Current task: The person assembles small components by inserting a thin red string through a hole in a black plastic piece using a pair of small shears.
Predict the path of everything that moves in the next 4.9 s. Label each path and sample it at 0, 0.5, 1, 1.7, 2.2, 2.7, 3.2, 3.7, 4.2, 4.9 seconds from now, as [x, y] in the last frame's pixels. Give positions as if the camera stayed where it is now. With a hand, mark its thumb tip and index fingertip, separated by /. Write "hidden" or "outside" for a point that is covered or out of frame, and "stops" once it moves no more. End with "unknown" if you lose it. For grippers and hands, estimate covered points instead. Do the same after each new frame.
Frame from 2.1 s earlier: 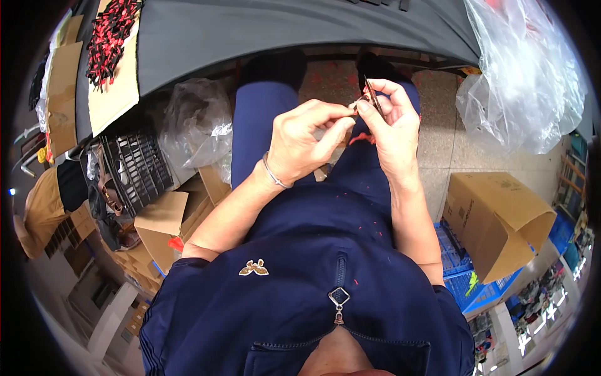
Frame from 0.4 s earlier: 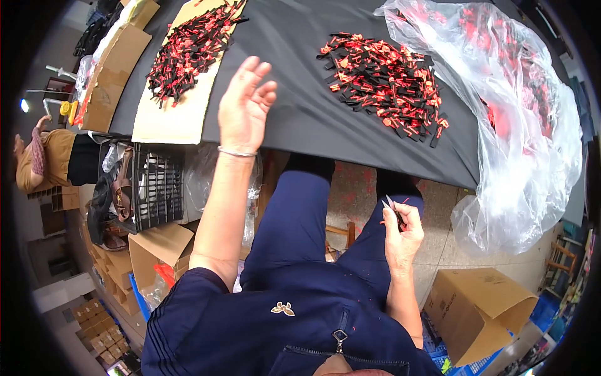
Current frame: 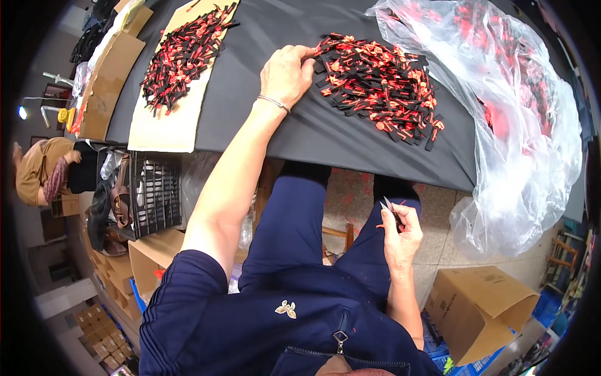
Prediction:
small thread shears: [393, 213] [399, 212] [396, 218] [398, 231] [399, 234] [398, 234] [391, 214] [392, 229] [384, 229] [390, 217]
black tab with red thread: [321, 50] [329, 105] [386, 204] [389, 216] [388, 212] [389, 218] [379, 218] [377, 215] [378, 211] hidden
red thread scraps: [380, 227] [384, 229] [384, 235] [384, 246] hidden hidden hidden hidden hidden hidden
left hand: [310, 58]/[310, 50] [317, 111]/[320, 111] [365, 207]/[368, 206] [372, 216]/[374, 218] [371, 216]/[373, 217] [376, 217]/[377, 220] [365, 229]/[370, 225] [363, 224]/[365, 225] [364, 221]/[365, 220] [293, 60]/[293, 51]
right hand: [386, 212]/[390, 208] [389, 212]/[396, 207] [386, 216]/[403, 211] [393, 232]/[397, 226] [391, 232]/[398, 229] [389, 227]/[399, 228] [379, 219]/[387, 204] [378, 230]/[394, 218] [380, 227]/[389, 227] [384, 217]/[389, 212]

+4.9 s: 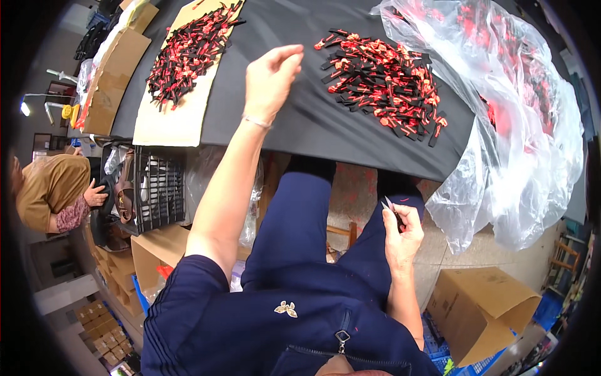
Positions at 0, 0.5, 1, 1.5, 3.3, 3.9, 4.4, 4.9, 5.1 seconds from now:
small thread shears: [393, 212] [395, 209] [407, 208] [399, 233] [401, 228] [398, 227] [396, 219] [414, 218] [399, 214]
black tab with red thread: [325, 42] [326, 40] [368, 142] [382, 219] [387, 212] [387, 212] [388, 213] [309, 132] hidden
left hand: [297, 56]/[297, 48] [315, 44]/[311, 40] [353, 143]/[357, 139] [369, 216]/[374, 214] [375, 221]/[376, 215] [375, 221]/[378, 216] [377, 224]/[380, 215] [297, 144]/[302, 136] [194, 62]/[225, 51]
right hand: [387, 212]/[392, 207] [388, 207]/[394, 205] [395, 209]/[406, 203] [386, 228]/[402, 225] [392, 228]/[406, 224] [389, 225]/[402, 223] [384, 221]/[384, 218] [404, 209]/[402, 214] [389, 205]/[387, 211]

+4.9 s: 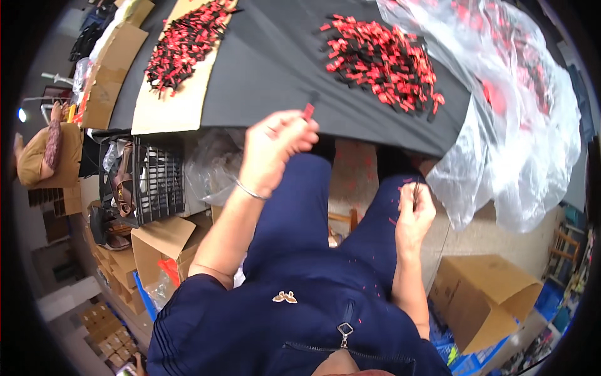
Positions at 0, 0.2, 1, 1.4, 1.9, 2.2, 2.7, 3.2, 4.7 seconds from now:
small thread shears: [416, 195] [401, 191] [402, 189] [408, 196] [407, 208] [402, 204] [405, 184] [401, 193] [385, 204]
black tab with red thread: hidden hidden [303, 30] [388, 155] [399, 190] [394, 190] [385, 190] [379, 196] [374, 199]
red thread scraps: hidden hidden hidden hidden hidden hidden [385, 224] [385, 212] hidden
left hand: [297, 120]/[302, 113] [194, 46]/[224, 36] [296, 40]/[295, 40] [371, 161]/[373, 158] [383, 193]/[385, 190] [377, 190]/[380, 189] [367, 193]/[371, 189] [368, 198]/[371, 198] [363, 194]/[369, 199]
right hand: [405, 186]/[404, 191] [391, 182]/[389, 189] [390, 181]/[393, 184] [393, 195]/[408, 187] [396, 203]/[411, 200] [392, 202]/[408, 200] [396, 192]/[401, 185] [386, 191]/[396, 180] [381, 208]/[393, 205]

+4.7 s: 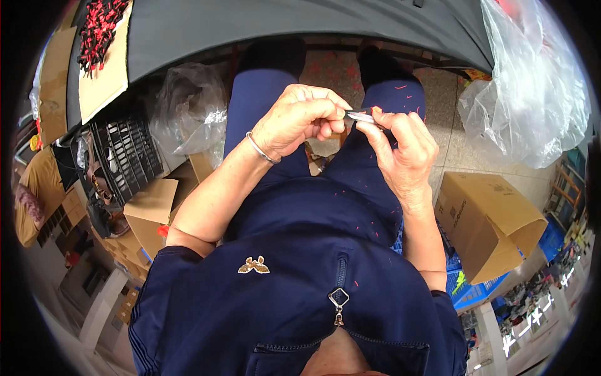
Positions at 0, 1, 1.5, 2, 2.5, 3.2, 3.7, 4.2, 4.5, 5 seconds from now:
small thread shears: [370, 119] [398, 105] [396, 101] [399, 100] [389, 109] [411, 116] [390, 114] [392, 113] [382, 93] [386, 103]
black tab with red thread: hidden hidden outside [321, 19] [371, 93] [365, 92] [373, 94] [372, 96] [363, 108] [359, 105]
left hand: [338, 109]/[347, 114] outside outside [291, 33]/[297, 27] [343, 99]/[348, 95] [341, 96]/[345, 96] [351, 98]/[356, 98] [352, 96]/[357, 98] [347, 109]/[353, 103] [345, 109]/[350, 108]
right hand: [365, 125]/[380, 119] [387, 101]/[394, 97] [384, 100]/[393, 94] [378, 100]/[399, 89] [375, 110]/[402, 103] [394, 122]/[404, 111] [378, 115]/[397, 111] [380, 108]/[393, 109] [371, 101]/[377, 85] [366, 103]/[379, 82]

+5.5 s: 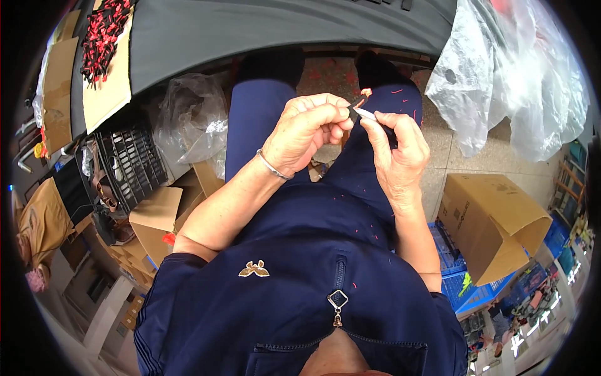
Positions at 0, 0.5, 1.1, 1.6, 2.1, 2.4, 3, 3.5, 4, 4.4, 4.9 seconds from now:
small thread shears: [375, 119] [373, 108] [380, 94] [390, 98] [392, 114] [396, 119] [413, 128] [388, 119] [378, 96] [382, 100] [377, 118]
black tab with red thread: hidden hidden hidden outside [368, 79] [378, 104] [367, 98] [372, 100] [358, 112] [355, 112] [360, 99]
left hand: [341, 109]/[349, 112] [330, 103]/[335, 105] outside outside [339, 83]/[344, 82] [353, 111]/[358, 108] [347, 103]/[352, 105] [354, 104]/[356, 109] [342, 116]/[349, 109] [344, 117]/[346, 116] [345, 109]/[350, 110]
right hand: [367, 122]/[381, 118] [366, 108]/[379, 107] [368, 95]/[378, 88] [378, 98]/[387, 92] [374, 113]/[403, 100] [380, 121]/[407, 113] [416, 137]/[409, 119] [375, 118]/[392, 114] [365, 105]/[380, 86] [361, 103]/[377, 82] [367, 117]/[380, 115]

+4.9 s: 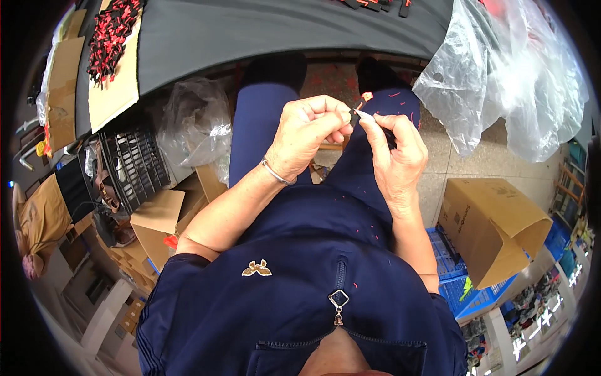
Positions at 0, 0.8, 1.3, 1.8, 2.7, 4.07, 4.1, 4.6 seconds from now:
small thread shears: [376, 123] [389, 106] [392, 104] [408, 112] hidden [378, 123] [379, 123] [372, 150]
black tab with red thread: hidden hidden outside [320, 18] [369, 132] [358, 139] [359, 139] [350, 150]
red thread scraps: hidden hidden hidden hidden [367, 190] [358, 177] [361, 177] [382, 152]
left hand: [345, 114]/[350, 116] outside outside [295, 27]/[300, 27] [345, 136]/[351, 130] [344, 146]/[349, 142] [344, 146]/[350, 141] [337, 156]/[340, 147]
right hand: [366, 122]/[379, 120] [378, 106]/[386, 100] [381, 104]/[388, 98] [391, 115]/[407, 106] [389, 167]/[389, 151] [363, 138]/[363, 122] [362, 137]/[362, 121] [356, 148]/[365, 125]

